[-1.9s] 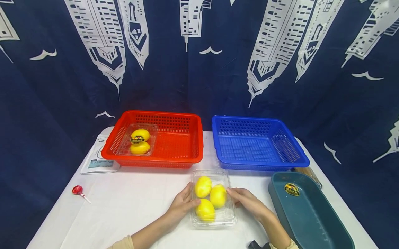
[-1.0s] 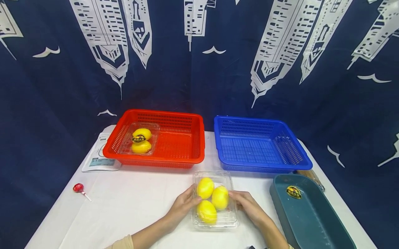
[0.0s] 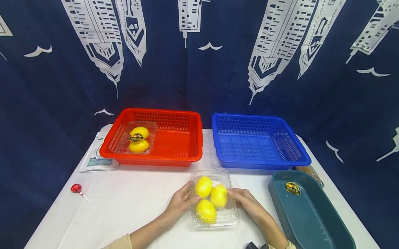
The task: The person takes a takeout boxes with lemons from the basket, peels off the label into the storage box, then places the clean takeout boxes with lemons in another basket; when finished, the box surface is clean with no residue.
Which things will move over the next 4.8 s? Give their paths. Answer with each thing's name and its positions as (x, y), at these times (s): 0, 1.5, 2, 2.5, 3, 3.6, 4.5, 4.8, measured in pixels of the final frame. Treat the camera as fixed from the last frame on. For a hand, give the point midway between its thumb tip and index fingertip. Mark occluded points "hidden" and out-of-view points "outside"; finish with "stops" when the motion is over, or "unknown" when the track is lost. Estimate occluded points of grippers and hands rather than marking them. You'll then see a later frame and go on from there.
clear plastic box with three lemons: (214, 199) (214, 201) (214, 201) (214, 201) (214, 201) (214, 201) (236, 215) (244, 208)
left hand: (199, 187) (230, 149) stops
right hand: (230, 192) (230, 193) (230, 194) (230, 193) (230, 193) (230, 196) (253, 207) (261, 200)

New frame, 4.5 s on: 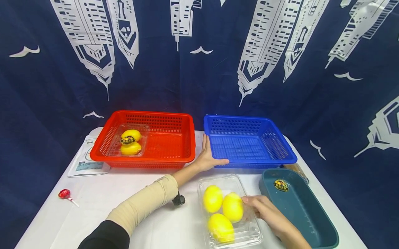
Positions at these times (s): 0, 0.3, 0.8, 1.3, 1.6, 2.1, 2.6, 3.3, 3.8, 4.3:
clear plastic box with three lemons: (229, 212) (236, 204) (243, 186) (253, 157) (258, 141) (259, 133) (260, 139) (261, 143) (261, 143) hidden
right hand: (244, 203) (252, 196) (262, 180) (268, 149) (274, 132) (274, 126) (274, 132) (274, 136) (275, 136) unknown

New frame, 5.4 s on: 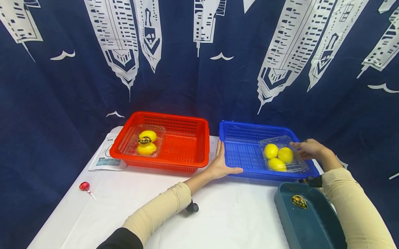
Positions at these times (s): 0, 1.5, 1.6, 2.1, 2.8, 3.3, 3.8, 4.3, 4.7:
right hand: (300, 146) (299, 148) (299, 148) (298, 147) (273, 148) (248, 151) (228, 155) (219, 158) (211, 154)

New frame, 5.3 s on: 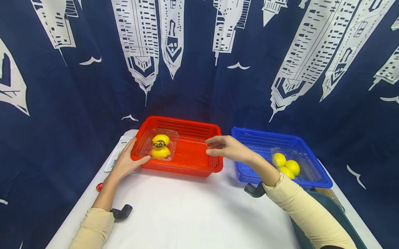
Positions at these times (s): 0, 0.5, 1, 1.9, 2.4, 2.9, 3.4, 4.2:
right hand: (210, 148) (197, 135) (188, 129) (180, 136) (177, 142) (175, 143) (175, 139) (175, 139)

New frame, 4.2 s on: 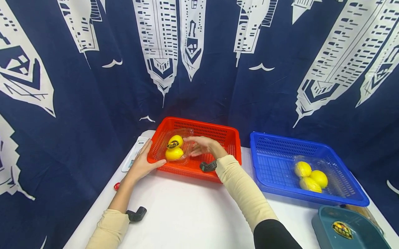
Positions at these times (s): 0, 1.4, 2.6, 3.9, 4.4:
labeled clear plastic box with two lemons: (177, 145) (182, 142) (209, 137) (241, 166) (250, 191)
right hand: (192, 142) (197, 134) (227, 132) (260, 159) (268, 184)

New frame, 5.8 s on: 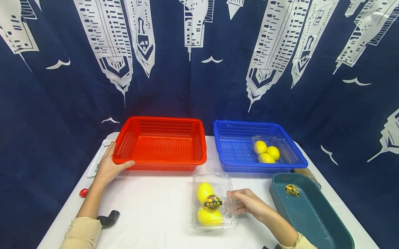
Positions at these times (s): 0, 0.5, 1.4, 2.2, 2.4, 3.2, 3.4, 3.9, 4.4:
left hand: (127, 151) (127, 151) (127, 151) (124, 146) (132, 144) (188, 176) (195, 182) (201, 189) (205, 191)

